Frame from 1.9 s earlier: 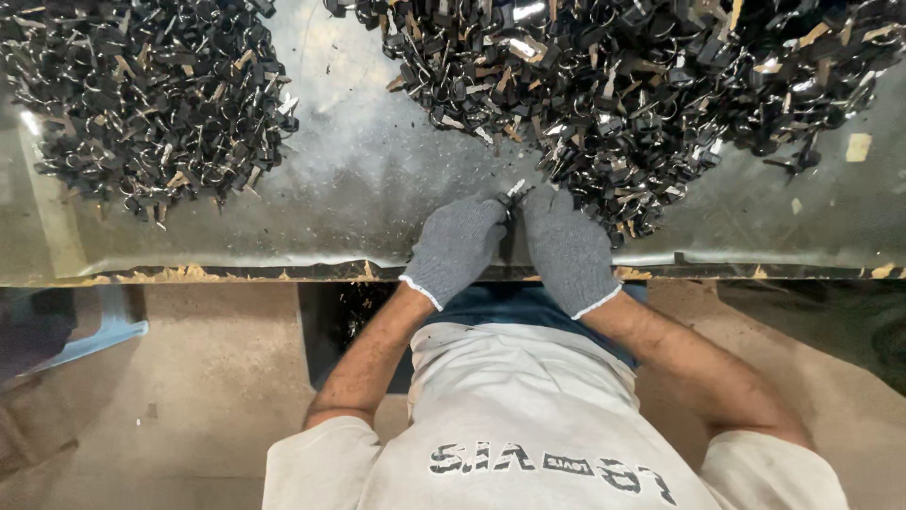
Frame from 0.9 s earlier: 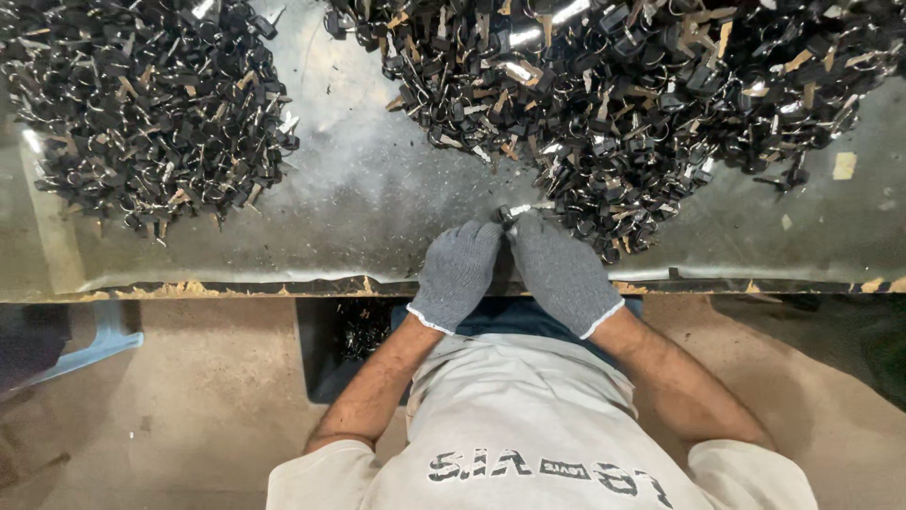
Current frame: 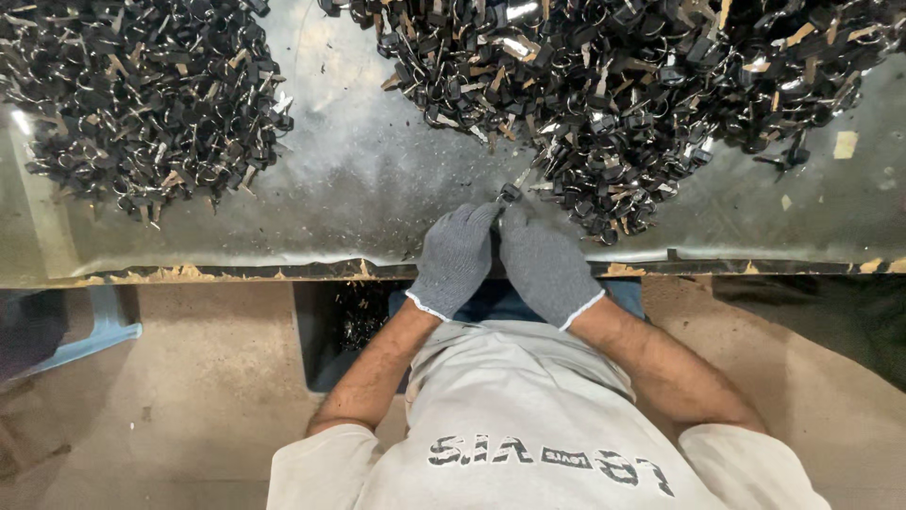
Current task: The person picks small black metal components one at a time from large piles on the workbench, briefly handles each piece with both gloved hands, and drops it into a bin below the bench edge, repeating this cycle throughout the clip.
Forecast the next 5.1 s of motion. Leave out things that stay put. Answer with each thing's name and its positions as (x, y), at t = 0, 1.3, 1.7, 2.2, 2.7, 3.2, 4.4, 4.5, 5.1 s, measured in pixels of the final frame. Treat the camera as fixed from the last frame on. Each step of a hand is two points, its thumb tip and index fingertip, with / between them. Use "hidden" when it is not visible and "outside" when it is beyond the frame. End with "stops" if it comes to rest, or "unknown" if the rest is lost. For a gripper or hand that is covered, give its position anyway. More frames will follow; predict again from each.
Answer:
black-headed keys on a ring: (510, 194) (498, 217) (507, 208) (395, 194) (258, 176) stops
black-headed keys on a ring: hidden hidden hidden hidden (494, 195) (511, 223) (502, 207) stops
left hand: (485, 230)/(494, 206) (492, 239)/(483, 236) (497, 235)/(486, 234) (480, 131)/(456, 101) (483, 203)/(478, 175) (500, 232)/(504, 209) (483, 232)/(483, 211) (484, 230)/(482, 212) (487, 226)/(486, 209)
right hand: (509, 233)/(519, 217) (520, 242)/(530, 232) (517, 232)/(528, 211) (511, 236)/(525, 210) (507, 244)/(514, 195) (505, 255)/(509, 238) (503, 238)/(516, 217) (506, 236)/(520, 221) (512, 237)/(523, 224)

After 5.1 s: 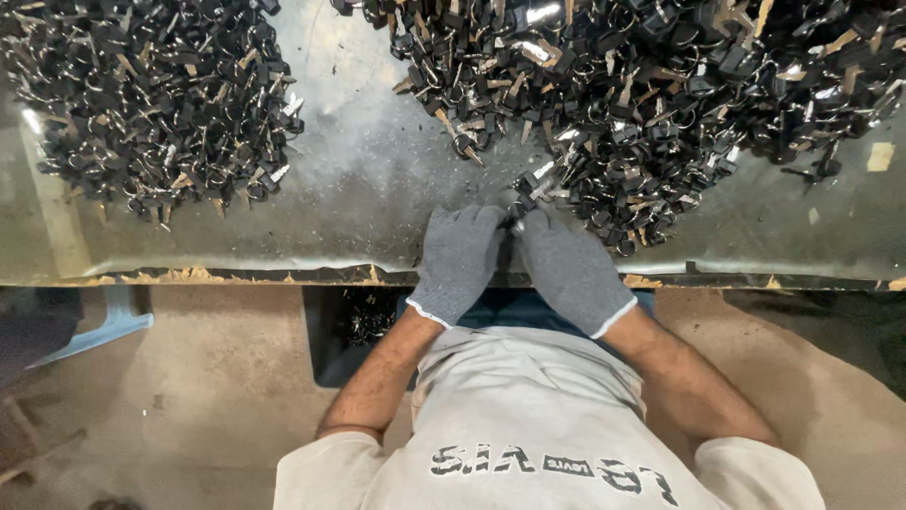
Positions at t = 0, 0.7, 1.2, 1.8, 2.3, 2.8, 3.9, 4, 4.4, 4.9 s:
left hand: (500, 231)/(500, 214) (494, 231)/(498, 216) (493, 239)/(506, 215) (497, 239)/(495, 229) (500, 253)/(497, 255) (506, 247)/(495, 249) (500, 237)/(500, 224) (498, 237)/(499, 226) (498, 241)/(502, 223) (500, 244)/(503, 206)
right hand: (525, 243)/(537, 230) (520, 228)/(535, 219) (524, 240)/(533, 226) (529, 246)/(540, 235) (522, 250)/(526, 200) (534, 242)/(549, 225) (520, 239)/(534, 235) (528, 240)/(539, 239) (527, 239)/(539, 237) (522, 241)/(536, 222)

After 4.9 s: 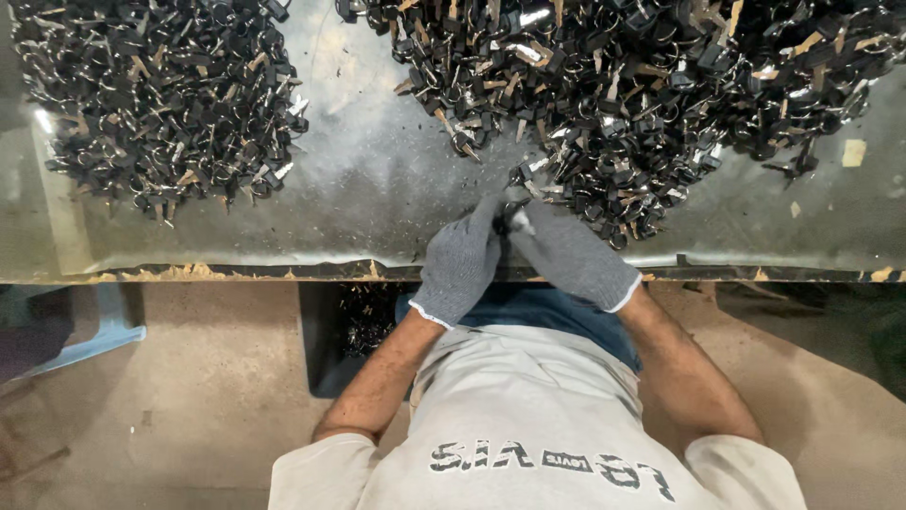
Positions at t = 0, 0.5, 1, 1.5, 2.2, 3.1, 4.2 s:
black-headed keys on a ring: (510, 210) (520, 214) (414, 202) (203, 242) stops
black-headed keys on a ring: (522, 174) (522, 174) (522, 174) (522, 209) (513, 213) (517, 204) (513, 228)
small metal hand tool: (520, 221) (527, 225) (535, 228) (542, 236) (527, 235) (523, 220) hidden
left hand: (497, 242)/(500, 205) (500, 249)/(491, 247) (455, 209)/(444, 205) (511, 223)/(522, 196) (501, 236)/(494, 214) (495, 239)/(500, 222) (503, 238)/(491, 237)
right hand: (518, 239)/(531, 221) (530, 247)/(540, 215) (526, 244)/(538, 209) (536, 250)/(558, 217) (526, 254)/(537, 207) (521, 237)/(533, 216) (530, 251)/(541, 242)

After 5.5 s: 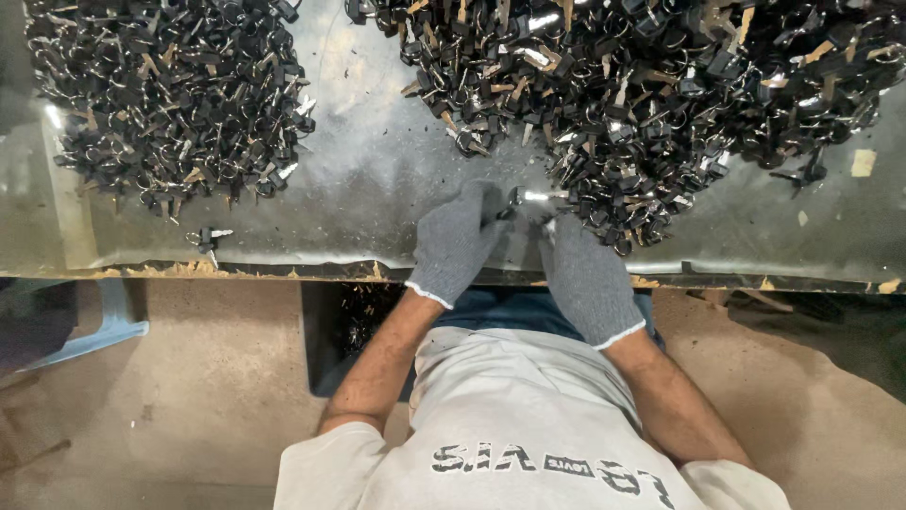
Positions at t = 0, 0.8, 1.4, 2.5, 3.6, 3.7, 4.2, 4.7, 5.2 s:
black-headed keys on a ring: (517, 201) (511, 203) (520, 204) (510, 217) (313, 110) stops
black-headed keys on a ring: (470, 143) (470, 143) (470, 143) (470, 143) (473, 157) (459, 187) (507, 203) (512, 198) (523, 203)
small metal hand tool: (549, 225) (535, 222) (525, 220) hidden (530, 232) (526, 231) (546, 227) hidden hidden
left hand: (508, 222)/(490, 199) (499, 233)/(500, 219) (500, 232)/(500, 221) (500, 240)/(490, 236) (471, 184)/(463, 153) (458, 204)/(440, 160) (497, 227)/(498, 199) (496, 236)/(502, 219) (495, 236)/(502, 222)
right hand: (539, 244)/(554, 224) (526, 234)/(534, 224) (526, 238)/(540, 226) (526, 251)/(536, 226) (526, 244)/(539, 203) (522, 246)/(537, 209) (538, 251)/(549, 225) (527, 236)/(535, 210) (530, 236)/(538, 227)

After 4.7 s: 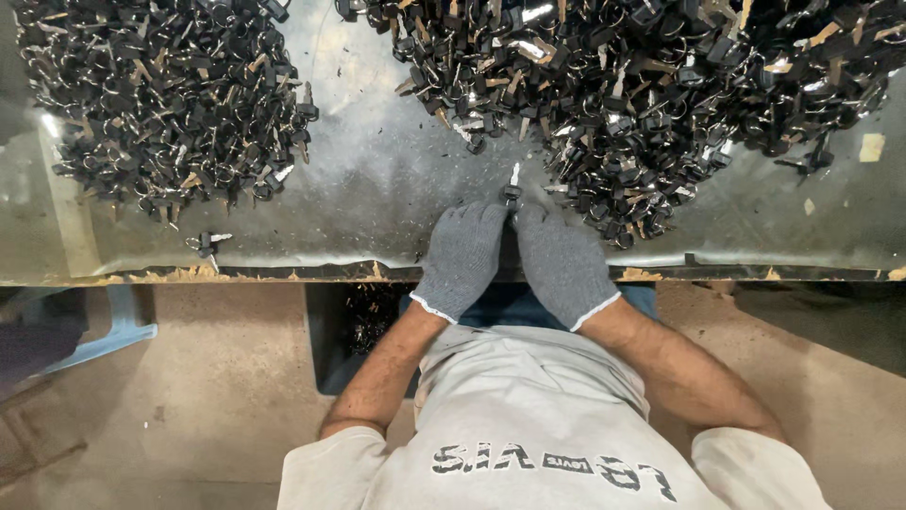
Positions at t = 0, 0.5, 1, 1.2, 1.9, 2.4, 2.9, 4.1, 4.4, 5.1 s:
black-headed keys on a ring: (511, 193) (522, 198) (515, 201) (523, 196) (510, 210) (505, 213) (504, 208) (515, 198) stops
small metal hand tool: hidden hidden hidden hidden (513, 232) (540, 221) (543, 226) (521, 220) (523, 226) (529, 218)
left hand: (496, 232)/(501, 214) (495, 232)/(502, 217) (493, 228)/(495, 198) (494, 236)/(507, 207) (502, 242)/(496, 235) (505, 241)/(486, 246) (499, 220)/(497, 199) (498, 228)/(497, 214) stops
right hand: (528, 231)/(534, 205) (530, 231)/(538, 222) (524, 234)/(537, 221) (526, 234)/(534, 221) (522, 247)/(533, 229) (533, 241)/(546, 209) (537, 244)/(554, 221) (521, 238)/(535, 190) (523, 238)/(536, 194) (526, 231)/(537, 204)

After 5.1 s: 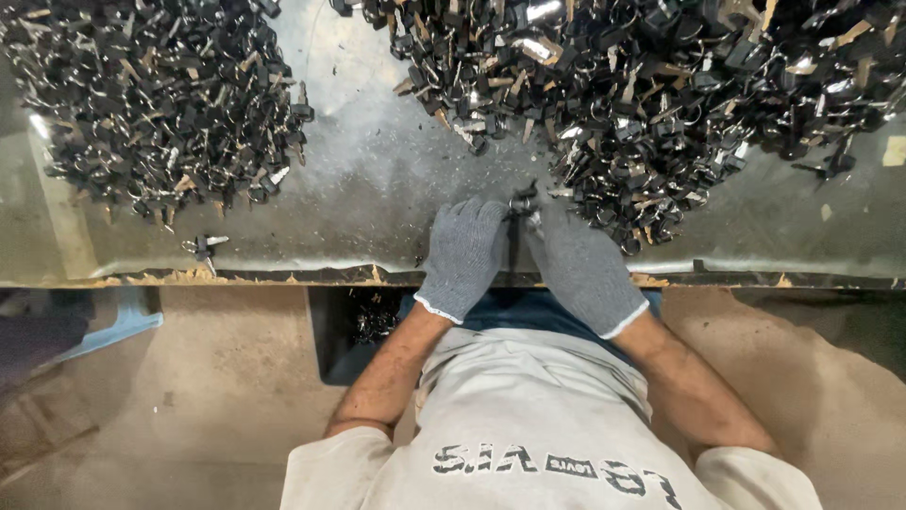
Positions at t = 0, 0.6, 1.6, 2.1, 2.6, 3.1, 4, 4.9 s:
black-headed keys on a ring: (522, 203) (522, 197) (524, 194) (527, 217) (512, 216) (517, 216) (306, 132) (306, 132)
black-headed keys on a ring: (474, 140) (474, 140) (474, 140) (474, 140) (474, 140) (474, 140) (538, 217) (515, 192)
left hand: (502, 229)/(502, 214) (500, 228)/(493, 188) (501, 234)/(513, 206) (508, 231)/(498, 226) (505, 241)/(500, 243) (511, 236)/(501, 236) (537, 231)/(523, 220) (497, 223)/(497, 211)
right hand: (531, 234)/(542, 206) (531, 229)/(543, 212) (527, 229)/(540, 219) (535, 241)/(544, 197) (528, 240)/(537, 208) (535, 244)/(544, 210) (537, 253)/(552, 231) (523, 232)/(536, 192)

